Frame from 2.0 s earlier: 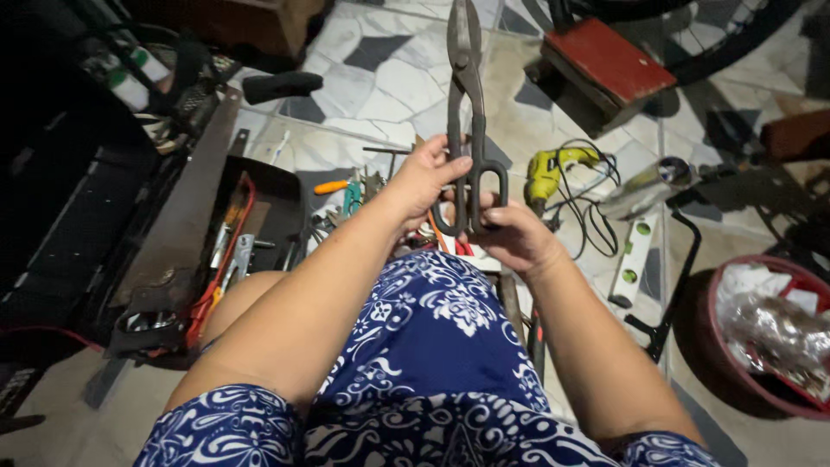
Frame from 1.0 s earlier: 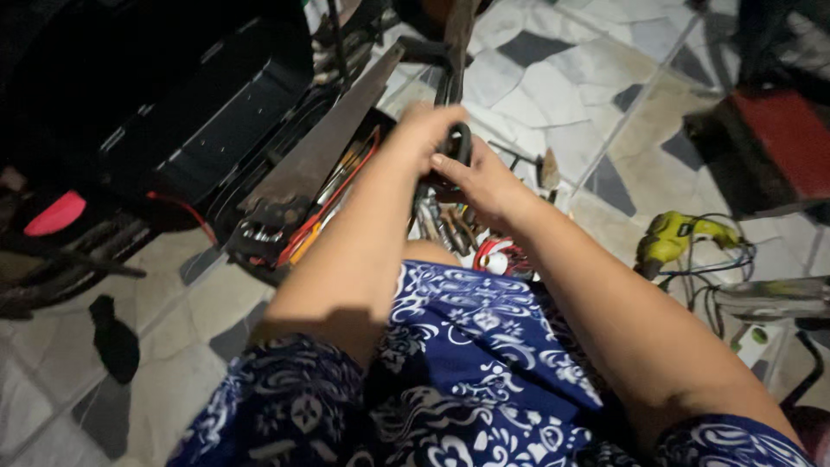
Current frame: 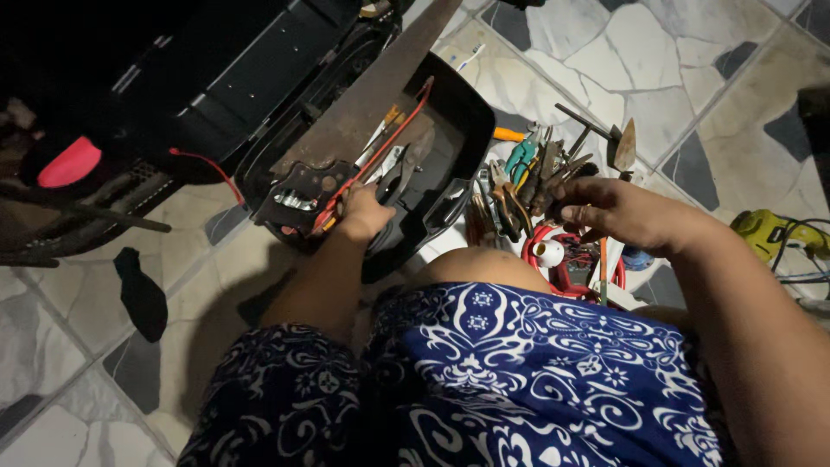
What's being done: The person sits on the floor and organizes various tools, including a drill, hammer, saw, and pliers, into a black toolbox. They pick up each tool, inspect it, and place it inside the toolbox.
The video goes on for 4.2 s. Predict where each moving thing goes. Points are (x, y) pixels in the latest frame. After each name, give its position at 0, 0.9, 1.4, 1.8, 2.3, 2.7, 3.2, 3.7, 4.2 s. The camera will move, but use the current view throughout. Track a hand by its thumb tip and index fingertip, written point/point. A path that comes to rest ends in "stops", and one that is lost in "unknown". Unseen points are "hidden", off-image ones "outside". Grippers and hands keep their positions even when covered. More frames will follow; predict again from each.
large metal tin snips with black handles: (396, 182) (408, 197) hidden hidden hidden hidden hidden hidden hidden
white spirit level with green vials: (828, 390) (828, 390) (828, 390) (828, 390) (828, 390) (821, 380) (821, 389) (820, 395) (810, 380)
left hand: (393, 211)/(378, 183) (400, 229)/(375, 200) (465, 158)/(442, 112) (595, 168)/(593, 85) (686, 235)/(764, 161) (652, 230)/(711, 165) (638, 237)/(688, 176) (623, 230)/(663, 167) (627, 236)/(673, 171)
right hand: (567, 217)/(556, 203) (559, 215)/(548, 203) (594, 201)/(596, 182) (677, 186)/(671, 176) (732, 310)/(726, 312) (738, 403)/(750, 409) (739, 402)/(760, 422) (751, 409)/(771, 433) (727, 395)/(720, 398)

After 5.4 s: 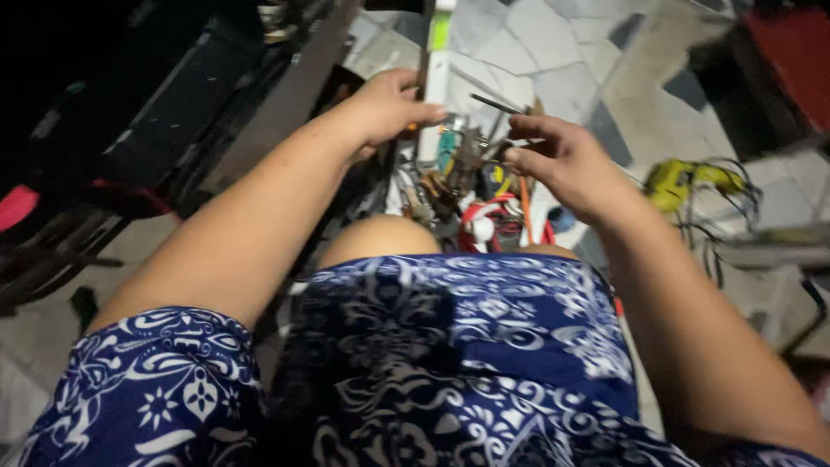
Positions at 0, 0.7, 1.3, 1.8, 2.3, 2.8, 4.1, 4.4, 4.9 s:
white spirit level with green vials: (441, 39) (334, 160) (342, 195) (341, 188) (347, 184) (354, 180) stops
yellow-green corded electric drill: (674, 183) (674, 183) (674, 183) (674, 183) (674, 183) (674, 183) (677, 186) (683, 185) (657, 181)
left hand: (441, 116)/(441, 92) (323, 207)/(310, 190) (325, 232)/(316, 214) (349, 203)/(314, 174) (462, 137)/(434, 68) (539, 170)/(554, 86) (516, 170)/(523, 101) (512, 174)/(518, 106) (532, 172)/(541, 96)
right hand: (513, 159)/(513, 128) (487, 193)/(485, 171) (497, 192)/(493, 175) (497, 192)/(495, 167) (527, 179)/(533, 157) (572, 179)/(586, 163) (641, 219)/(660, 227) (656, 205)/(671, 224) (638, 217)/(633, 227)

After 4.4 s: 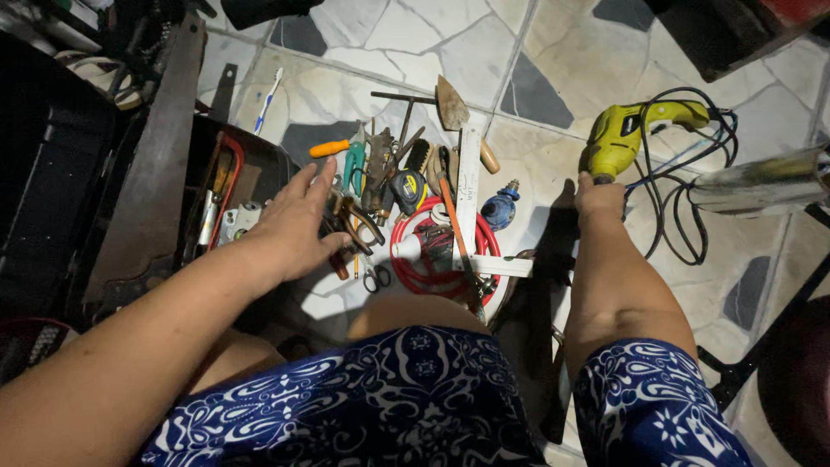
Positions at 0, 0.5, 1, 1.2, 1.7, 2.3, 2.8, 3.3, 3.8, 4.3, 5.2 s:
yellow-green corded electric drill: (616, 135) (576, 151) (497, 150) (474, 125) outside (336, 192) outside (102, 4) outside outside outside
left hand: (344, 242)/(325, 158) (354, 243)/(330, 148) (390, 208)/(344, 128) (370, 175)/(396, 156) (183, 84)/(72, 8) (154, 17)/outside outside/(190, 36) outside/(104, 86) outside/(25, 100) outside outside
right hand: (582, 177)/(608, 191) (552, 209)/(554, 218) (503, 271)/(509, 274) (486, 290)/(492, 291) (456, 328)/(469, 314) (391, 451)/(406, 373) (299, 268)/(334, 258) (267, 257)/(285, 225) (296, 267)/(260, 177) (359, 257)/(357, 254) (481, 162)/(482, 138)

